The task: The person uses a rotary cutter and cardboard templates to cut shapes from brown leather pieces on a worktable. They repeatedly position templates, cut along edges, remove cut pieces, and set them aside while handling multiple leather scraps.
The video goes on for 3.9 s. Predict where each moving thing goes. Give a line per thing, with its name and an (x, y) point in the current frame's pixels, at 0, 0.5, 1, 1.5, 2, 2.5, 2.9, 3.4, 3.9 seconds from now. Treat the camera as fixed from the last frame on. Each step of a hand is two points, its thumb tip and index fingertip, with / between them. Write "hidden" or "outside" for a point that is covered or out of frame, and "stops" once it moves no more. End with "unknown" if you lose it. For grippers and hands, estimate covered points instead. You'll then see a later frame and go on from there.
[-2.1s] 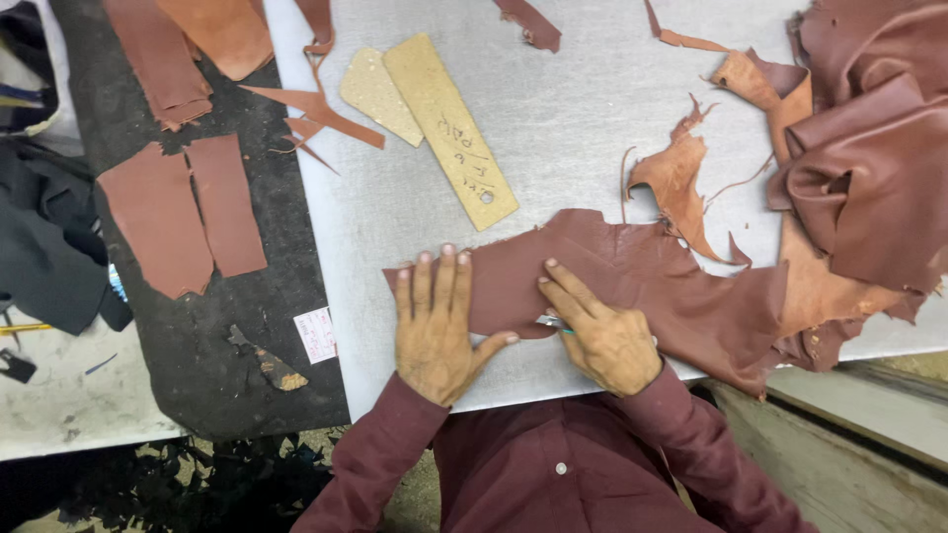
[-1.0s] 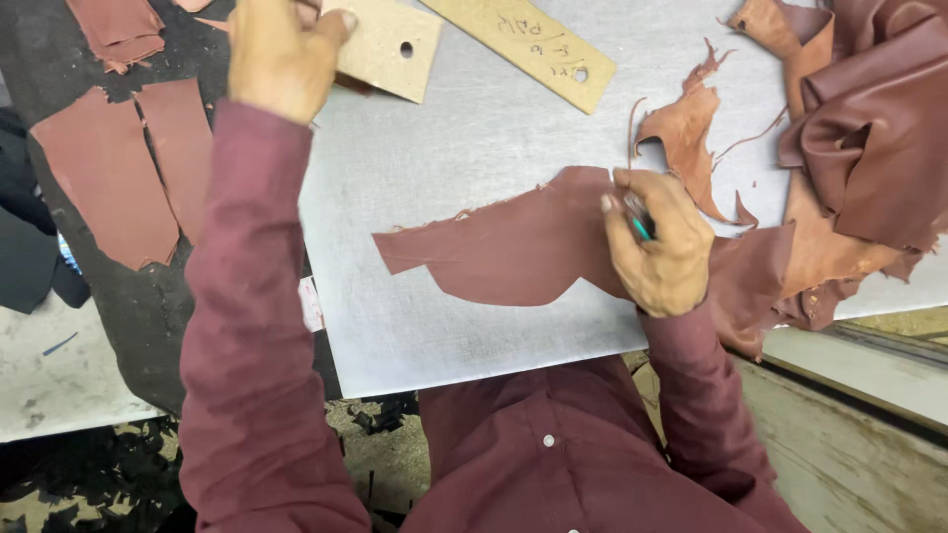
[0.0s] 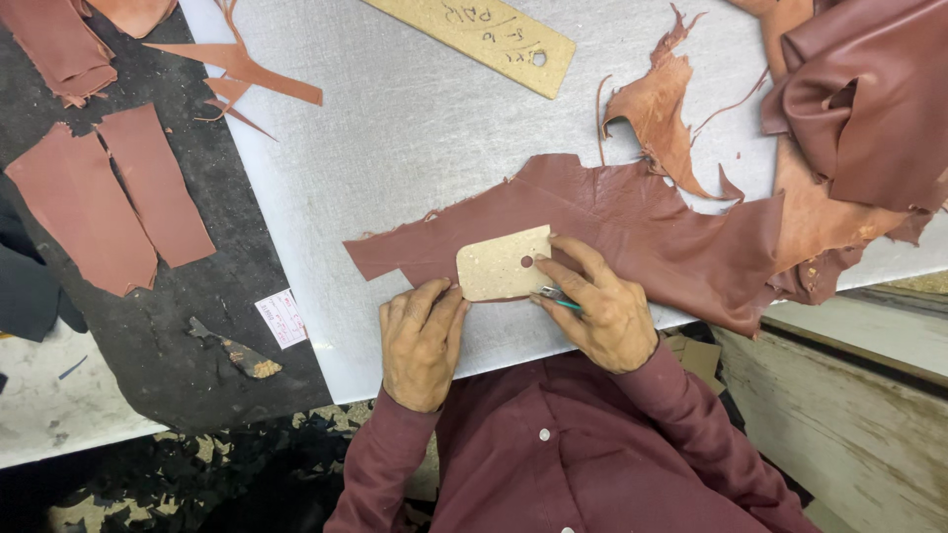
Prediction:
teal-handled cutter: (561, 299) (560, 317) (563, 320) (526, 241) (510, 241) (460, 238) (575, 217) (579, 271) (563, 325)
small cardboard template: (504, 264) (496, 260) (502, 261) (477, 263) (482, 265) (467, 269) (488, 260) (503, 263) (530, 261)
left hand: (466, 306)/(458, 285) (463, 305)/(459, 286) (465, 306)/(459, 284) (579, 357)/(525, 275) (577, 359)/(526, 276) (578, 364)/(523, 281) (575, 354)/(526, 273) (479, 297)/(508, 248) (486, 284)/(515, 255)
right hand: (540, 303)/(538, 259) (555, 310)/(547, 277) (561, 322)/(556, 282) (554, 255)/(538, 233) (536, 255)/(519, 232) (496, 257)/(460, 230) (606, 235)/(567, 205) (572, 275)/(576, 246) (564, 346)/(567, 318)

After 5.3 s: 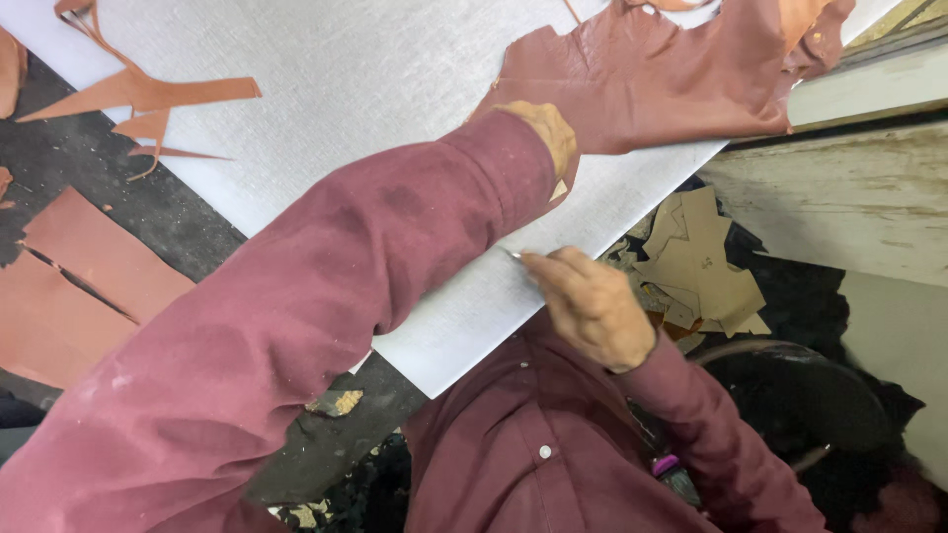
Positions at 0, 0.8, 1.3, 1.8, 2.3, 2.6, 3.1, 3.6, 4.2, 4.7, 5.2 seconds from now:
teal-handled cutter: (520, 256) (665, 132) (671, 167) (607, 221) (600, 216) (591, 196) (596, 180) (594, 236) (821, 27) outside outside
small cardboard template: (558, 190) (566, 153) (592, 198) (579, 219) (554, 220) (548, 218) (543, 219) (507, 162) (538, 177) stops
large irregular brown leather piece: (622, 89) (622, 89) (622, 89) (639, 57) (605, 60) (605, 60) (605, 60) (605, 60) (658, 46) outside outside
small brown leather cutout: hidden hidden (527, 166) (527, 166) (518, 159) (439, 200) (34, 320) (142, 300) (160, 298) stops
left hand: (551, 150)/(571, 114) (530, 175)/(542, 116) (577, 248)/(571, 191) (448, 173)/(432, 178) (501, 185)/(473, 165) (437, 228)/(413, 223) (58, 341)/(24, 319) (186, 320)/(61, 312) (548, 81)/(504, 30) (565, 13)/(529, 32) (357, 131)/(320, 123)
right hand: (545, 279)/(526, 249) (607, 177)/(580, 161) (628, 174)/(636, 133) (582, 238)/(567, 181) (579, 241)/(558, 176) (564, 228)/(562, 172) (558, 216)/(554, 174) (580, 215)/(550, 193) (774, 23)/outside outside outside

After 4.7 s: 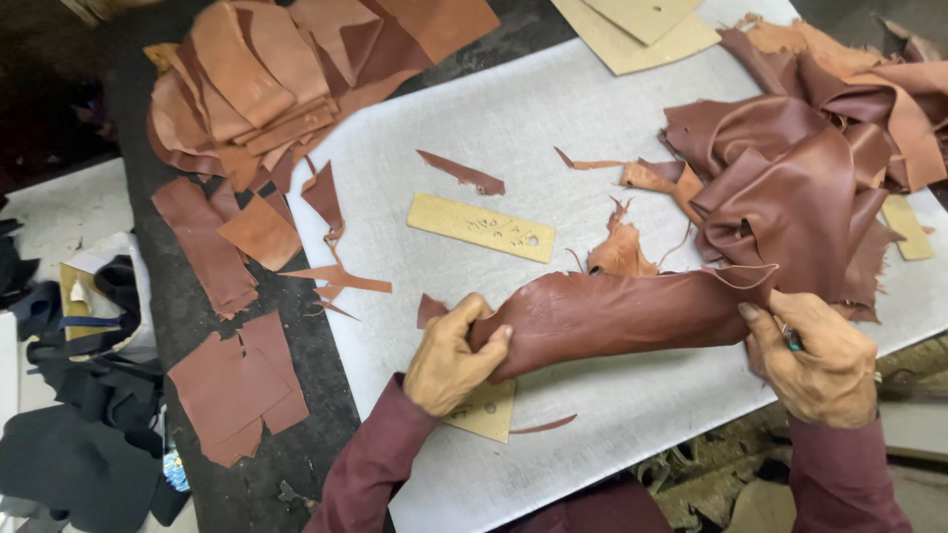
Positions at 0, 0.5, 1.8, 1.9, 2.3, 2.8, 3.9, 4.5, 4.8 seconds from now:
teal-handled cutter: (789, 338) (644, 286) (658, 448) (668, 410) (537, 265) (601, 233) (543, 435) (632, 427) (630, 428)
small cardboard template: (481, 407) (481, 407) (481, 407) (481, 407) (481, 407) (481, 407) (506, 426) (684, 287) (684, 287)
long cardboard template: (481, 228) (481, 228) (481, 228) (481, 228) (481, 228) (537, 227) (614, 222) stops
large irregular brown leather piece: (607, 314) (490, 305) (468, 339) (471, 332) (507, 342) (466, 345) (493, 312) (506, 324) (488, 334)
left hand: (508, 332)/(486, 335) (383, 353)/(370, 343) (588, 409)/(538, 320) (597, 409)/(557, 319) (536, 337)/(491, 274) (464, 383)/(403, 331) (492, 448)/(486, 398) (420, 400)/(411, 370) (370, 434)/(365, 408)
right hand: (751, 312)/(759, 292) (651, 282)/(644, 236) (619, 436)/(621, 423) (627, 404)/(630, 384) (527, 266)/(534, 241) (572, 251)/(585, 250) (534, 448)/(530, 395) (605, 434)/(636, 389) (622, 426)/(629, 412)

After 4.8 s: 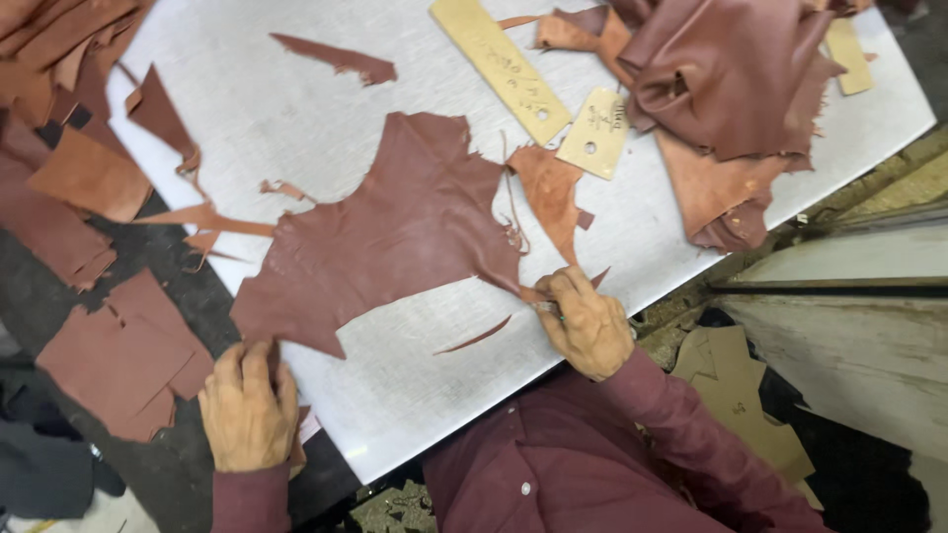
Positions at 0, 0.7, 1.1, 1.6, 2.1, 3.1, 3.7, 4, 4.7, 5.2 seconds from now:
teal-handled cutter: (550, 306) (606, 273) (613, 308) (646, 332) (578, 121) (536, 238) (570, 288) (575, 253) (605, 314) (576, 285)
long cardboard template: (499, 67) (499, 67) (499, 67) (499, 67) (533, 87) (437, 305) (444, 304) (438, 306) (458, 298) (460, 304)
large irregular brown leather piece: (385, 237) (387, 248) (408, 276) (423, 277) (440, 259) (425, 262) stops
left hand: (280, 368)/(266, 344) (259, 366)/(255, 332) (302, 440)/(297, 438) (524, 307)/(449, 235) (498, 308)/(414, 258) (410, 370)/(388, 349) (417, 363)/(403, 341) (413, 365)/(400, 344) (422, 359)/(412, 338) (420, 357)/(410, 338)
right hand: (542, 305)/(547, 291) (571, 271)/(576, 265) (577, 302)/(582, 296) (605, 318)/(604, 299) (550, 144)/(580, 106) (512, 249)/(507, 233) (554, 285)/(543, 263) (587, 272)/(570, 238) (580, 309)/(599, 310) (595, 304)/(580, 280)

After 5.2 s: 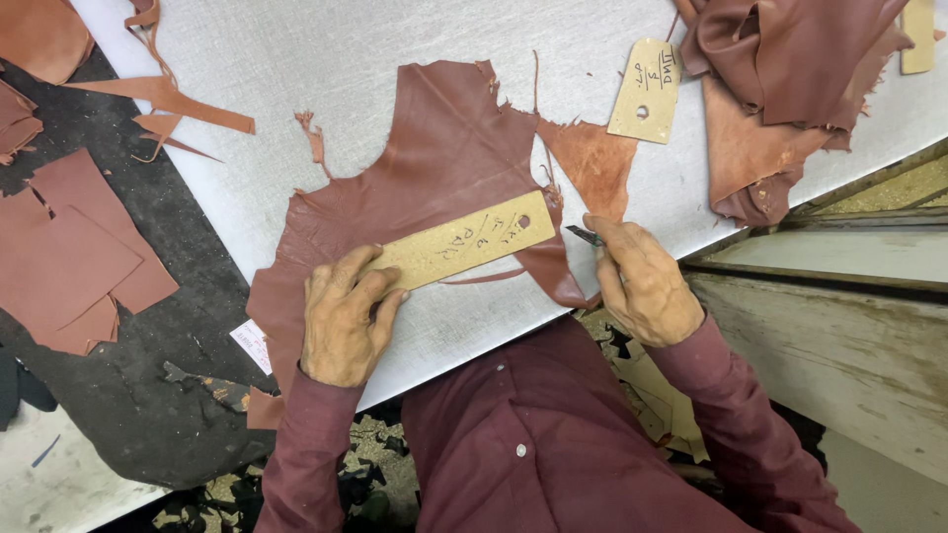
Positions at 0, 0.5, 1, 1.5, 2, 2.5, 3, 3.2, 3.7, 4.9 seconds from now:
teal-handled cutter: (588, 237) (559, 258) (523, 268) (586, 220) (557, 216) (441, 229) (481, 234) (629, 182) (558, 286) (423, 303)
long cardboard template: (459, 243) (466, 240) (483, 238) (460, 248) (456, 251) (449, 249) (476, 247) (464, 249) (470, 238) (476, 251)
left hand: (402, 295)/(394, 274) (399, 281)/(401, 264) (427, 257)/(474, 221) (463, 272)/(502, 226) (489, 277)/(525, 226) (529, 342)/(482, 272) (541, 350)/(485, 287) (545, 350)/(493, 271) (439, 303)/(456, 237) (452, 253)/(496, 225)
right hand: (605, 261)/(595, 232) (528, 276)/(504, 257) (465, 309)/(447, 292) (598, 238)/(600, 210) (572, 262)/(564, 215) (464, 247)/(445, 224) (414, 279)/(388, 251) (549, 215)/(523, 193) (551, 289)/(549, 260) (434, 323)/(403, 299)

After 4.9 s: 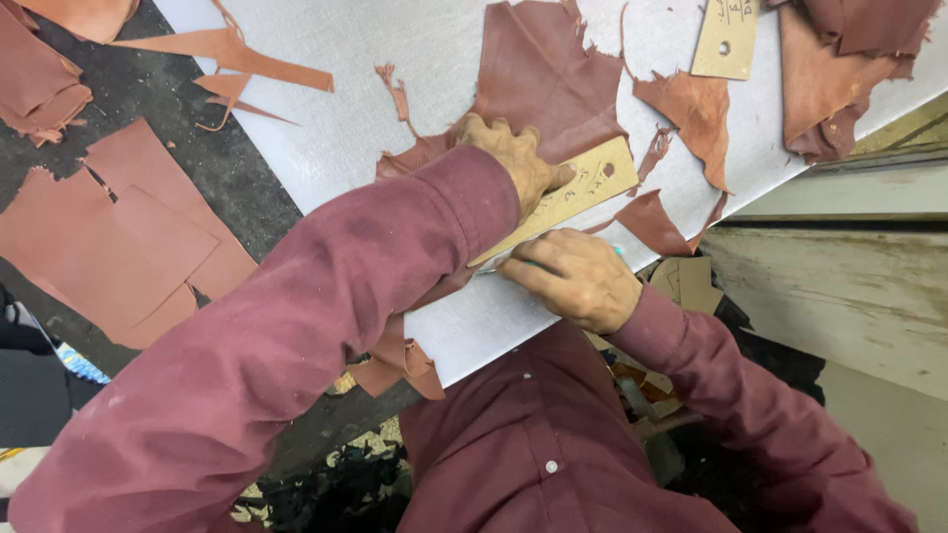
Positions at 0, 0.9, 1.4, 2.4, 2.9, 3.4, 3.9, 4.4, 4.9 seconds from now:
teal-handled cutter: (521, 262) (739, 177) (653, 155) (719, 132) (152, 94) (393, 62) (638, 168) (779, 163) (708, 210)
long cardboard template: (551, 204) (578, 218) (571, 252) (571, 252) (571, 252) (571, 252) (571, 252) (571, 252) (608, 254)
large irregular brown leather piece: (533, 104) (533, 104) (521, 114) (465, 161) (465, 161) (465, 161) (465, 161) (465, 161) (483, 159)
long brown leather strip: hidden (553, 184) (589, 172) (612, 189) (185, 291) (255, 383) outside outside (142, 4)
left hand: (534, 208)/(573, 175) (570, 268)/(597, 215) (553, 163)/(547, 102) (582, 251)/(573, 235) (274, 336)/(270, 313) (246, 352)/(255, 321) outside (401, 235)/(366, 195) (576, 201)/(556, 168)
right hand: (532, 282)/(504, 259) (697, 167)/(709, 138) (621, 163)/(634, 150) (651, 147)/(643, 114) (85, 154)/(20, 109) (352, 92)/(342, 72) (591, 169)/(594, 137) (734, 148)/(747, 125) (664, 223)/(684, 186)

